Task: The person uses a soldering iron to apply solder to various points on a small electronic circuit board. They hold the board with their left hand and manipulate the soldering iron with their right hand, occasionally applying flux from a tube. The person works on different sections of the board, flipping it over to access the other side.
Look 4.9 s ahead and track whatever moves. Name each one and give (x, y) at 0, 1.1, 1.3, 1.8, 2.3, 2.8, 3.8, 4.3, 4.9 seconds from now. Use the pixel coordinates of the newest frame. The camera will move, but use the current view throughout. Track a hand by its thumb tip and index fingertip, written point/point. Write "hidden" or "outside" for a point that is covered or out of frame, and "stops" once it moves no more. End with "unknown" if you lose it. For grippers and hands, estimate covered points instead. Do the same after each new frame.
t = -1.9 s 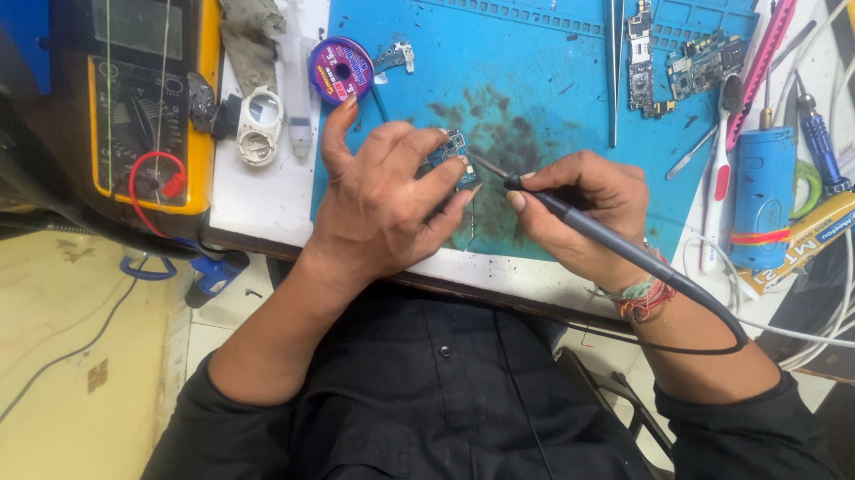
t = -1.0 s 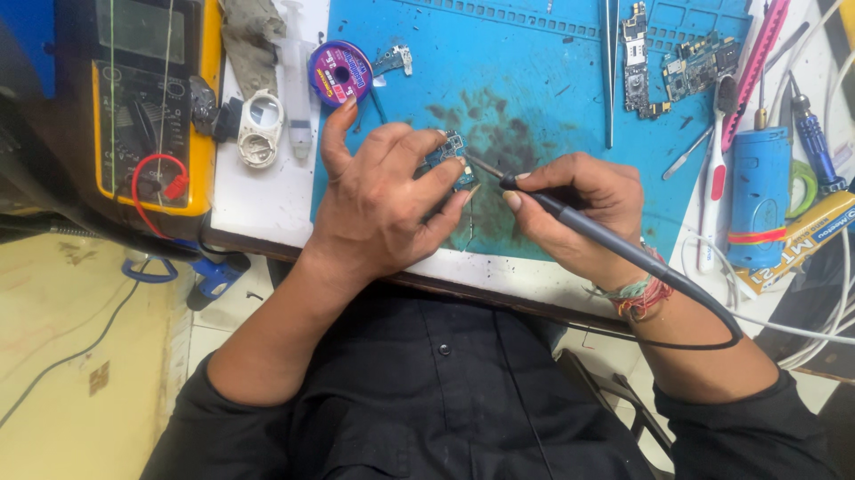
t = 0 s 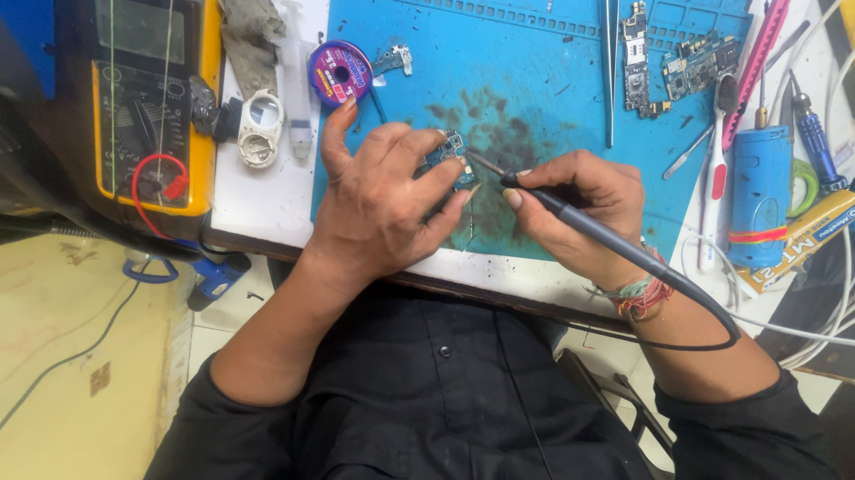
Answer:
black and grey soldering iron: (572, 217) (570, 218) (570, 218) (573, 222) (586, 213) (602, 203) (609, 197) (600, 206) (561, 216)
blue circuit board: (452, 153) (453, 152) (453, 152) (452, 152) (459, 167) (459, 149) (470, 145) (480, 156) (480, 156)
left hand: (465, 194)/(455, 165) (463, 194)/(454, 166) (465, 194)/(455, 165) (466, 194)/(456, 165) (459, 195)/(459, 140) (426, 183)/(439, 140) (456, 204)/(460, 141) (473, 181)/(450, 108) (446, 193)/(434, 170)
right hand: (512, 193)/(526, 181) (512, 194)/(526, 183) (513, 194)/(527, 184) (515, 197)/(529, 188) (529, 185)/(543, 175) (548, 167)/(565, 155) (558, 161)/(576, 143) (544, 176)/(559, 164) (501, 195)/(517, 179)

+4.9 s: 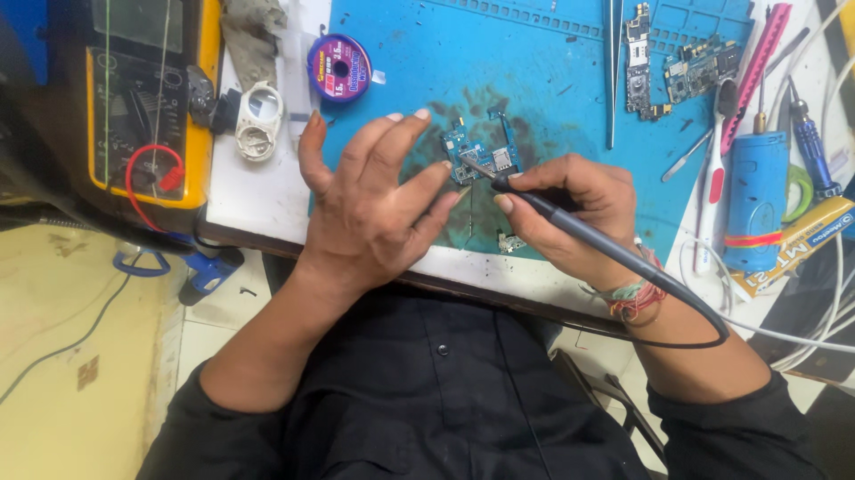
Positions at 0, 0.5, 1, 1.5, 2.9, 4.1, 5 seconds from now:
left hand: (449, 196)/(436, 172) (451, 196)/(438, 175) (450, 198)/(439, 176) (466, 196)/(444, 129) (466, 235)/(442, 182) stops
right hand: (504, 199)/(520, 183) (500, 204)/(516, 186) (505, 205)/(520, 193) (523, 197)/(536, 188) (505, 208)/(520, 197) stops

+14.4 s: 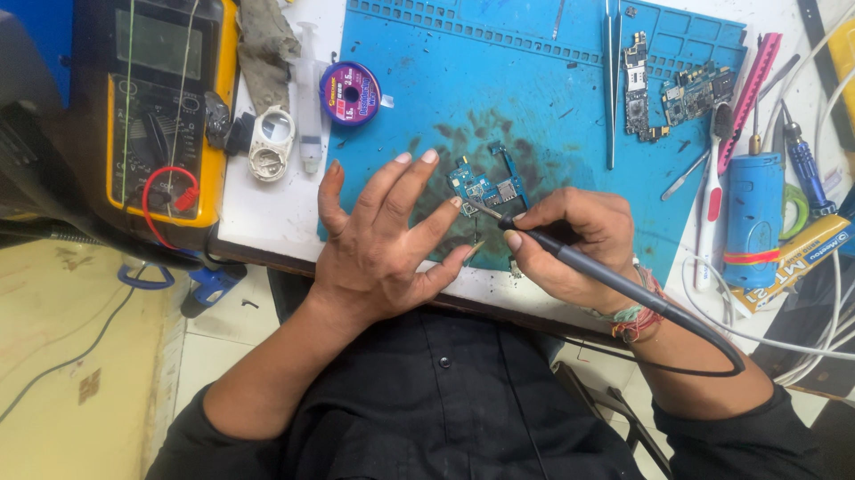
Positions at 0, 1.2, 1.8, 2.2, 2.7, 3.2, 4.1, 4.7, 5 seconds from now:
black and grey soldering iron: (569, 255) (568, 254) (566, 253) (566, 253) (564, 250) (569, 246) (571, 203) (587, 216) (604, 224)
blue circuit board: (490, 188) (489, 189) (488, 187) (488, 187) (488, 187) (488, 187) (469, 204) (489, 199) (460, 175)
left hand: (468, 249)/(451, 204) (467, 249)/(450, 204) (467, 248)/(450, 203) (466, 248)/(450, 205) (466, 248)/(449, 204) (465, 246)/(448, 203) (441, 250)/(456, 172) (462, 237)/(472, 192) (464, 207)/(452, 166)
right hand: (512, 235)/(526, 226) (510, 233)/(524, 225) (509, 231)/(521, 223) (508, 231)/(521, 223) (507, 231)/(518, 223) (514, 222)/(528, 209) (534, 171)/(544, 141) (542, 180)/(563, 147) (560, 180)/(569, 139)

